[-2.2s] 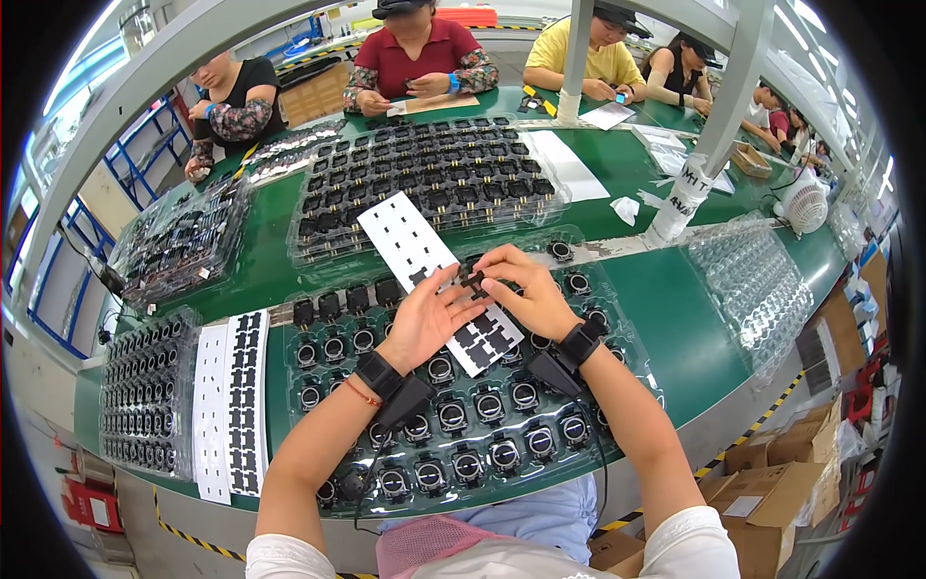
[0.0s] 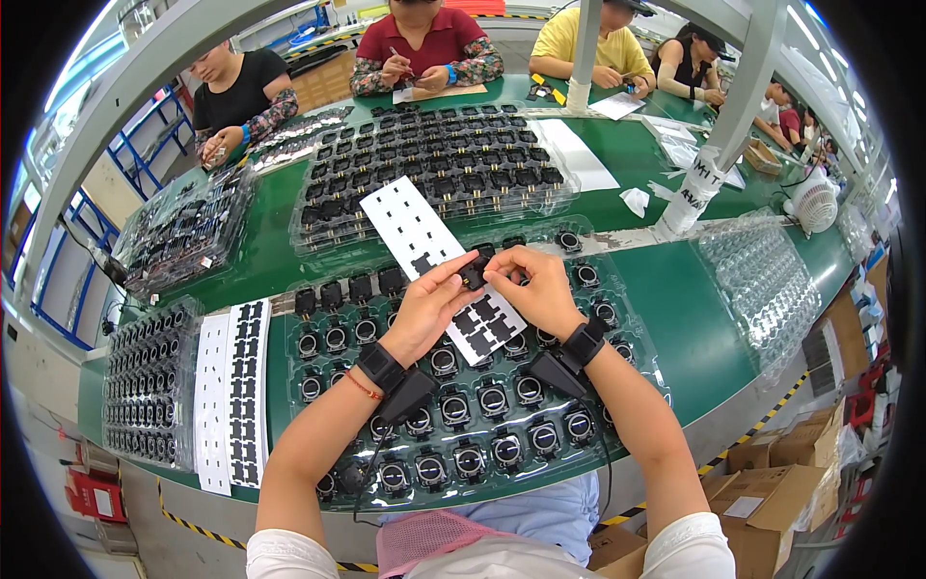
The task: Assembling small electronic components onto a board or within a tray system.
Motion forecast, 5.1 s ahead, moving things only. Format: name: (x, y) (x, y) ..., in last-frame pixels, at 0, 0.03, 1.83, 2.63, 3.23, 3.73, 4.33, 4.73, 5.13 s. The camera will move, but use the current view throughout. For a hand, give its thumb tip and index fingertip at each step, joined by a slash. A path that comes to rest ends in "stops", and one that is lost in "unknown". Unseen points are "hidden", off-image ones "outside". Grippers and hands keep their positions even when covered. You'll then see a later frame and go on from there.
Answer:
black watch case: (472, 274) (472, 274) (459, 280) (458, 283) (498, 271) (551, 232) (542, 241) stops
left hand: (459, 276)/(474, 256) (460, 276)/(474, 256) (459, 278)/(464, 267) (459, 279)/(452, 272) (465, 283)/(475, 262) (445, 272)/(464, 254) (442, 272)/(463, 255) stops
right hand: (492, 276)/(493, 269) (492, 276)/(493, 269) (501, 268)/(489, 250) (476, 300)/(479, 281) (506, 269)/(502, 255) (559, 237)/(568, 235) (556, 246)/(562, 241) (541, 246)/(547, 238) (491, 314)/(493, 287)

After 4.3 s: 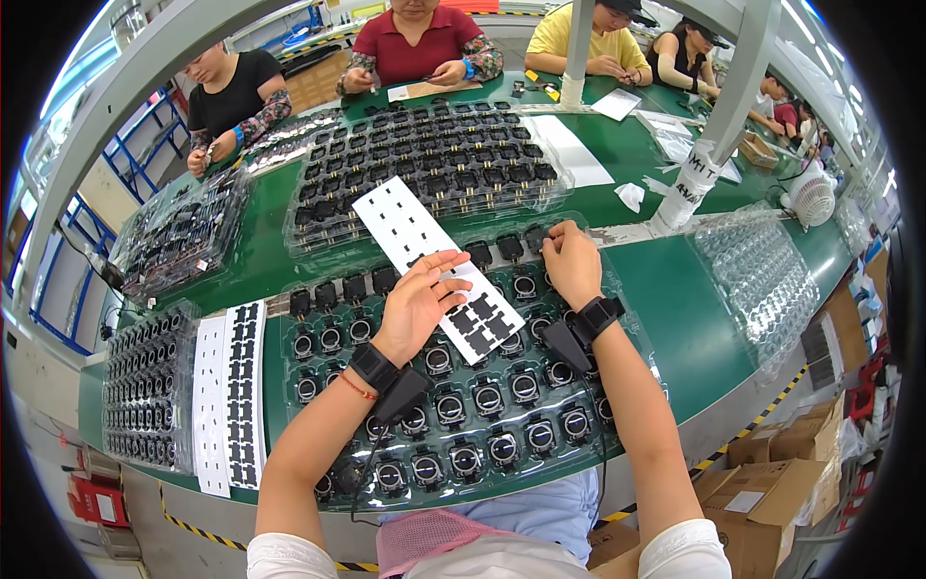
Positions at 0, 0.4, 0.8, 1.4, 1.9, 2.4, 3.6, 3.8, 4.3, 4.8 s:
white backing sheet with black stickers: (431, 258) (431, 258) (439, 265) (444, 222) (443, 250) (439, 253) (430, 253) stops
left hand: (435, 271)/(456, 253) (433, 269)/(454, 253) (429, 268)/(449, 253) (444, 273)/(418, 250) (459, 280)/(466, 271) (461, 287)/(468, 276) (456, 280)/(466, 277) (454, 278)/(464, 274) stops
right hand: (550, 242)/(557, 237) (535, 243)/(541, 234) (486, 312)/(487, 284) (500, 257)/(503, 251) (478, 294)/(487, 265) (474, 295)/(483, 275) (483, 283)/(476, 272) (484, 279)/(477, 270) (487, 271)/(492, 267) (485, 273)/(489, 270)

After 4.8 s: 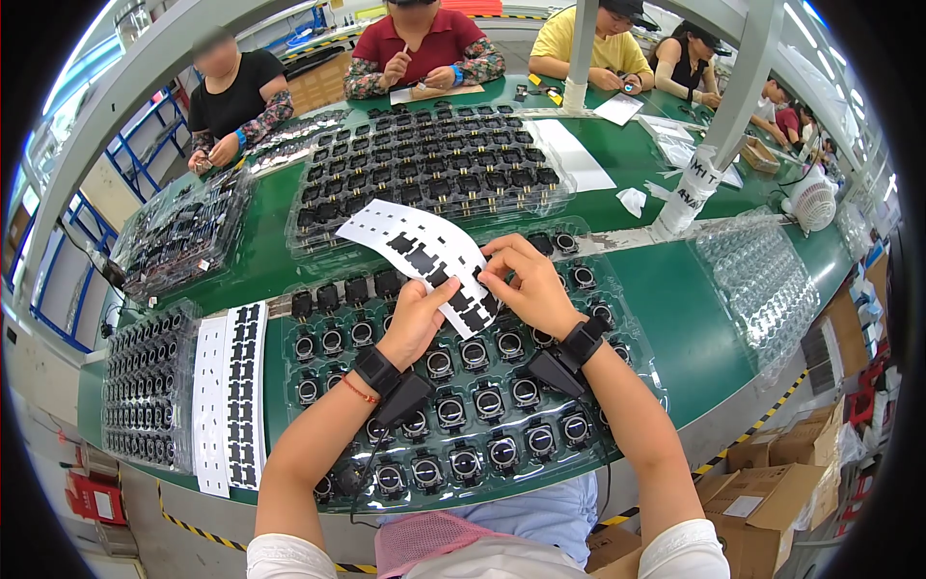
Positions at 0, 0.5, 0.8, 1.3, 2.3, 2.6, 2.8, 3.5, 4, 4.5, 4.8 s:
white backing sheet with black stickers: (430, 256) (435, 261) (434, 261) (429, 255) (439, 271) (443, 271) (443, 271) (431, 264) stops
black watch case: (566, 242) (566, 242) (566, 242) (566, 242) (566, 242) (564, 238) (563, 238) (539, 216) (472, 289) stops
black die-cut sticker: (480, 275) (478, 284) (476, 286) (477, 280) hidden hidden hidden hidden hidden (501, 259) (500, 251)
left hand: (453, 279)/(464, 270) (467, 295)/(464, 273) (467, 294)/(462, 274) (463, 290)/(455, 271) (429, 278)/(398, 245) (427, 277)/(400, 245) (424, 274)/(397, 246) (427, 276)/(391, 235) (467, 296)/(470, 271) (467, 297)/(468, 284) (469, 298)/(469, 282)
right hand: (487, 277)/(490, 274) (483, 287)/(492, 283) (481, 289)/(489, 286) (489, 272)/(495, 273) (540, 244)/(558, 250) (539, 247)/(560, 258) (540, 244)/(559, 255) (543, 225)/(541, 220) (500, 263)/(488, 272) (511, 249)/(510, 257) (511, 252)/(509, 249)

